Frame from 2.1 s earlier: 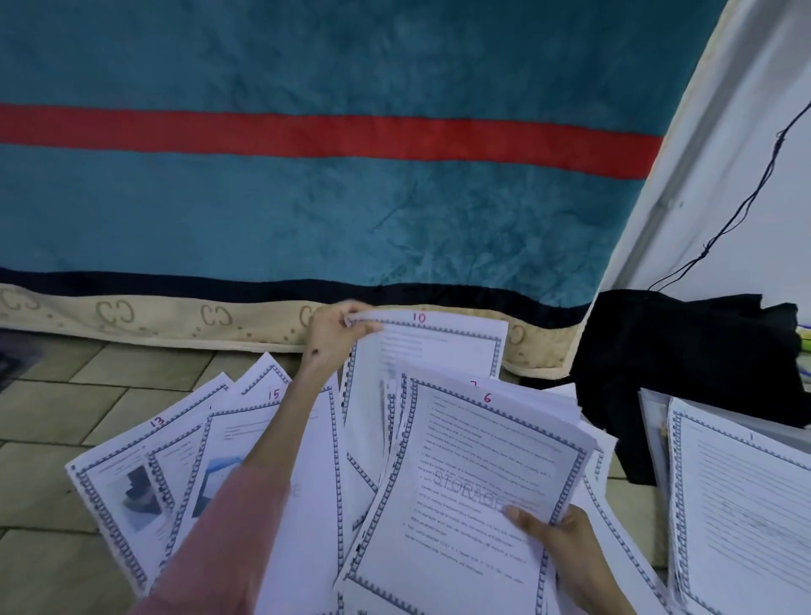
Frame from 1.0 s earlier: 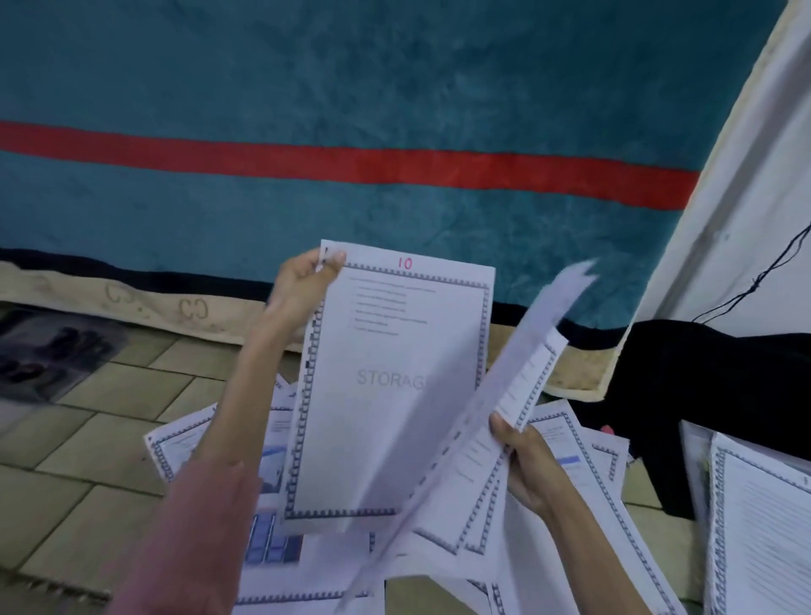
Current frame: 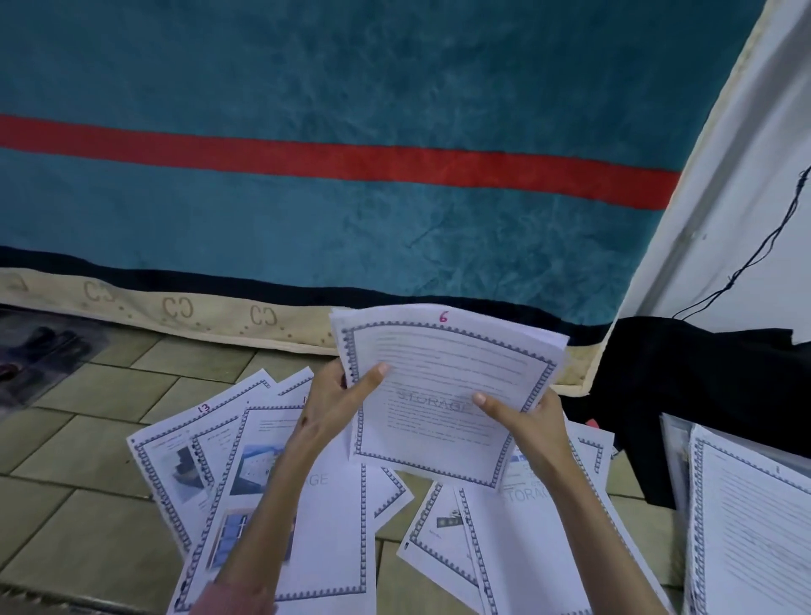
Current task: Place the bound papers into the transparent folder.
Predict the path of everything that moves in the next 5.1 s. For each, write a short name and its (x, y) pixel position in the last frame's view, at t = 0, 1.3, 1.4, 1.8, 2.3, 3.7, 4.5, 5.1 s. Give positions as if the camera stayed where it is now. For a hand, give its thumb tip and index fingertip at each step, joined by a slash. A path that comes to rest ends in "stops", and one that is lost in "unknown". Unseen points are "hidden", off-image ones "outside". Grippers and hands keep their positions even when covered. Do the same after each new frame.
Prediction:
paper stack with page 6 on top: (441, 399) (433, 399) (437, 398) (443, 473) (449, 484) (445, 448) (461, 456) (461, 456)
left hand: (385, 363)/(390, 355) (394, 429)/(384, 411) (396, 427)/(386, 411) (366, 338)/(378, 314) (389, 361)/(398, 332) (418, 399)/(420, 382) (436, 404)/(440, 390) (435, 404)/(438, 391)
right hand: (476, 399)/(490, 376) (452, 443)/(465, 427) (460, 440)/(470, 422) (487, 539)/(469, 482) (500, 555)/(476, 489) (608, 405)/(593, 405) (614, 419)/(610, 412) (578, 448)/(583, 434)

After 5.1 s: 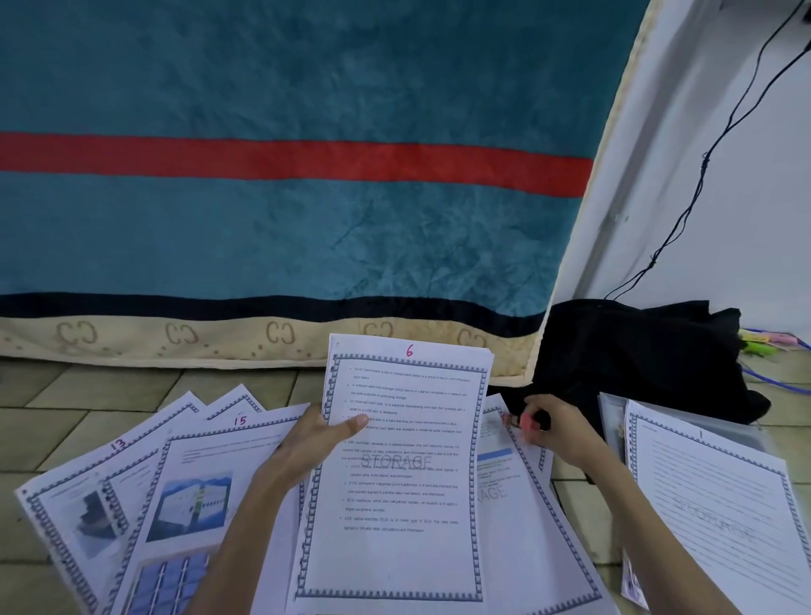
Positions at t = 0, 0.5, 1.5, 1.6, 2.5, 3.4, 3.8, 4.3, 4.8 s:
paper stack with page 6 on top: (399, 465) (402, 465) (415, 470) (415, 470) (408, 477) (427, 511) (429, 529) (429, 532) (433, 536)
small red stapler: (530, 425) (516, 380) (384, 356) (385, 355) (390, 354) (414, 372) (432, 395) stops
left hand: (369, 414)/(373, 399) (374, 413)/(375, 399) (396, 414)/(400, 408) (398, 414)/(402, 407) (399, 420)/(403, 411) (414, 451)/(415, 429) (412, 396)/(417, 397) stops
right hand: (522, 438)/(525, 424) (476, 393)/(498, 376) (376, 375)/(381, 329) (372, 374)/(376, 330) (369, 374)/(371, 350) (414, 375)/(407, 362) (432, 397)/(430, 389) (436, 407)/(431, 405) (439, 424)/(435, 406)

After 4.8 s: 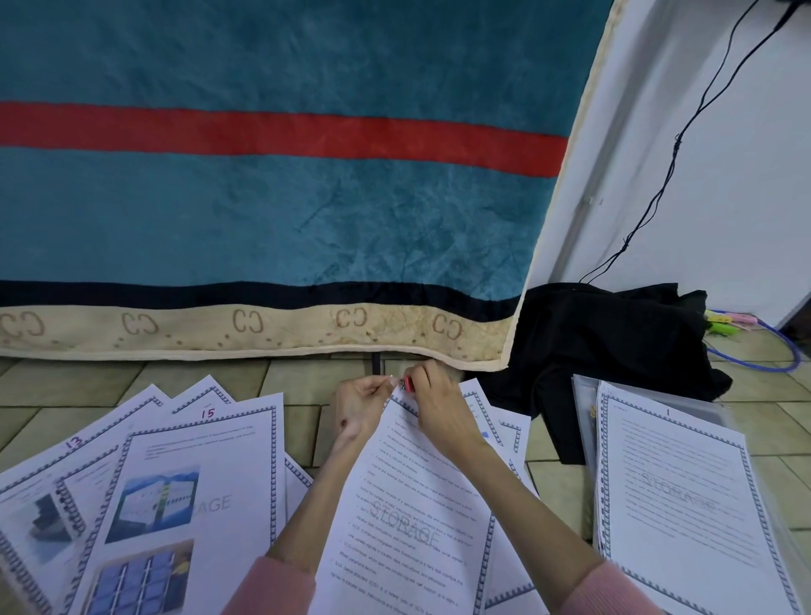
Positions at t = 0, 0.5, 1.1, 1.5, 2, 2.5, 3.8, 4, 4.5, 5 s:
paper stack with page 6 on top: (408, 522) (404, 524) (402, 534) (405, 496) (696, 472) (705, 498) (586, 484) (544, 479) stops
small red stapler: (411, 384) (412, 396) (513, 418) (514, 425) stops
left hand: (391, 381)/(393, 380) (389, 379)/(389, 378) (366, 361)/(369, 365) (333, 357)/(341, 361) (589, 428)/(588, 385) (595, 466)/(609, 416) (165, 506)/(155, 474) (172, 499)/(156, 467) (220, 480)/(195, 453) (227, 481)/(208, 455)
right hand: (414, 411)/(410, 392) (407, 401)/(407, 383) (506, 417)/(521, 395) (451, 451)/(440, 437) (760, 464)/(778, 421) (746, 516)/(737, 487) (231, 532)/(233, 532) (226, 518)/(229, 488) (367, 545)/(378, 519) (407, 537)/(411, 526)

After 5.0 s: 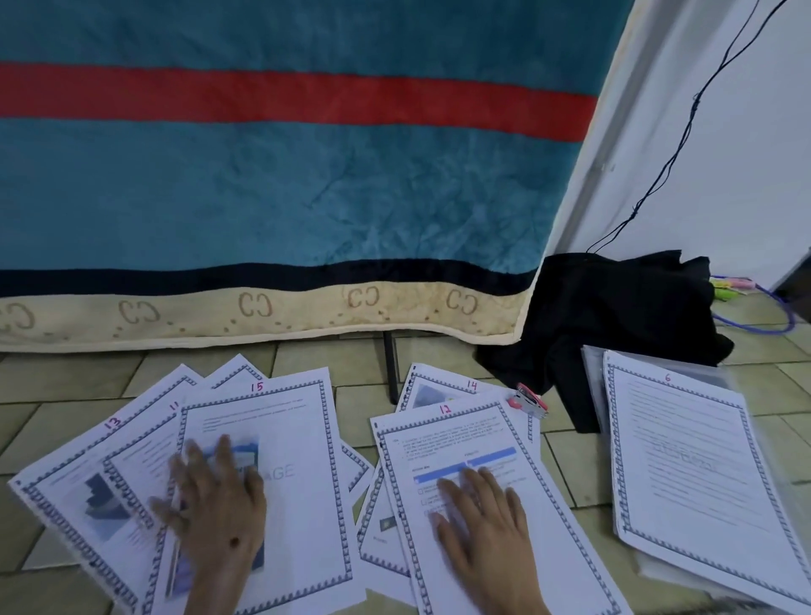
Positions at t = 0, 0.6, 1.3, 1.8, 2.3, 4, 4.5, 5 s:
printed sheet numbered 11: (158, 444) (169, 432) (164, 398) (136, 464) outside (437, 467) (325, 453) (298, 453)
printed sheet numbered 15: (260, 482) (260, 482) (245, 461) (259, 463) (261, 470) (223, 485) stops
left hand: (249, 468)/(226, 442) (187, 466)/(166, 440) (105, 383)/(101, 396) (38, 465)/(33, 477) outside (358, 437)/(359, 413) (154, 466)/(152, 450) (104, 502)/(103, 476)
right hand: (437, 512)/(436, 500) (369, 483)/(364, 457) (282, 486)/(284, 480) (261, 493)/(273, 478) (266, 456)/(262, 435) (488, 461)/(481, 436) (355, 424)/(364, 374) (326, 428)/(336, 387)

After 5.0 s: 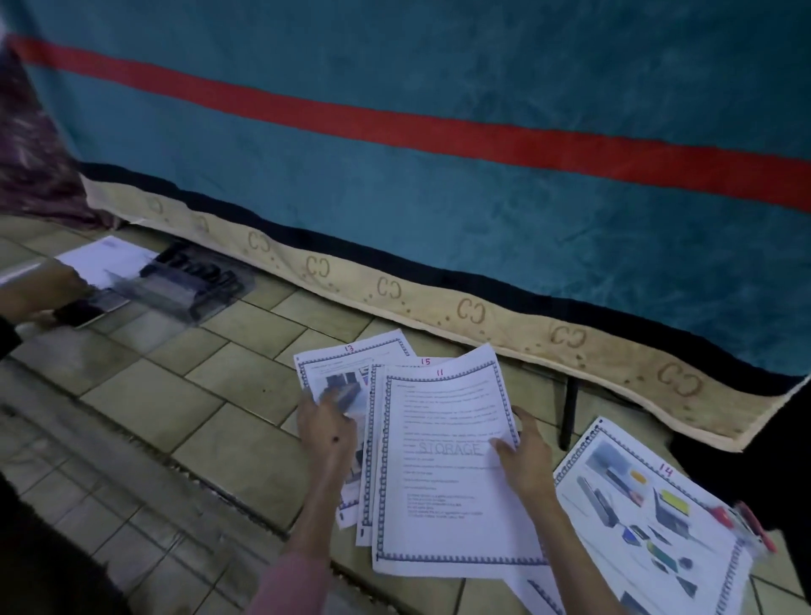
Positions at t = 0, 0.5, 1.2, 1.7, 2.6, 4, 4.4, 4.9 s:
printed sheet numbered 11: (450, 451) (447, 450) (556, 425) (480, 440) (653, 551) (543, 471) (540, 485) (467, 432)
printed sheet numbered 13: (342, 406) (340, 390) (387, 384) (394, 452) hidden hidden hidden hidden
printed sheet numbered 14: (646, 533) (646, 533) (646, 533) (646, 533) (558, 516) hidden hidden hidden
printed sheet numbered 15: (378, 444) (378, 444) (378, 444) (378, 444) (378, 444) (404, 446) (410, 447) hidden
left hand: (338, 410)/(340, 392) (297, 351)/(309, 331) (330, 332)/(340, 318) (402, 369)/(411, 376) (573, 481)/(576, 477) (421, 402)/(390, 388) (396, 421)/(389, 415) (436, 419)/(428, 408)
right hand: (498, 439)/(515, 408) (494, 436)/(499, 435) (592, 433)/(585, 422) (529, 442)/(533, 432) (723, 593)/(715, 582) (596, 479)/(592, 460) (595, 490)/(583, 469) (512, 440)/(522, 423)

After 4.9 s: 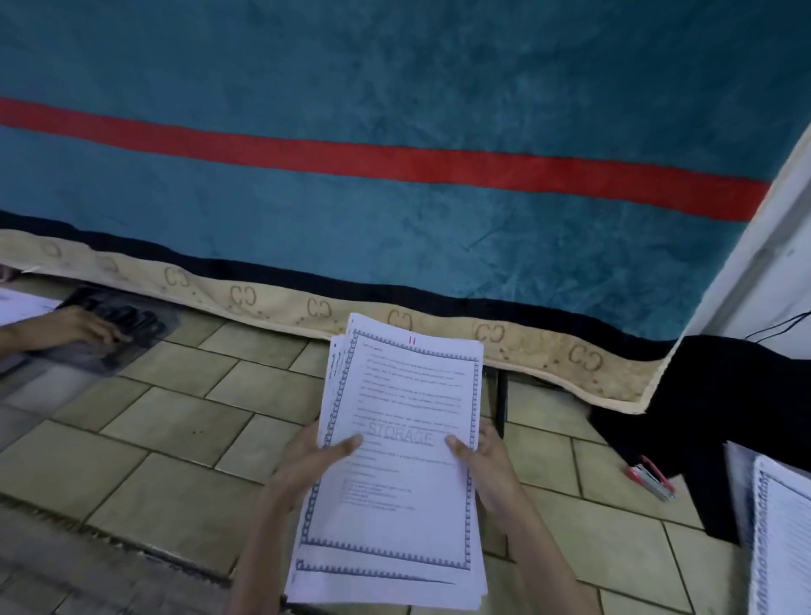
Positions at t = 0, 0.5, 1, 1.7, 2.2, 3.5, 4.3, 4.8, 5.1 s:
small red stapler: (650, 478) (650, 478) (650, 478) (650, 478) (650, 478) (645, 467) (593, 391) (596, 392) (599, 394)
printed sheet numbered 11: (403, 437) (531, 397) (525, 426) (521, 419) (546, 478) (541, 490) (574, 516) (583, 524) (586, 525)
left hand: (368, 430)/(362, 421) (477, 401)/(467, 372) (489, 412)/(484, 401) (484, 419)/(479, 413) (488, 359)/(504, 355) (519, 420)/(524, 419) (565, 441)/(567, 437) (577, 444)/(580, 444) (578, 440)/(579, 443)
right hand: (447, 438)/(456, 420) (589, 405)/(595, 377) (566, 439)/(578, 414) (553, 448)/(563, 426) (583, 507)/(572, 475) (626, 462)/(644, 442) (566, 403)/(560, 367) (571, 402)/(562, 378) (568, 398)/(560, 382)

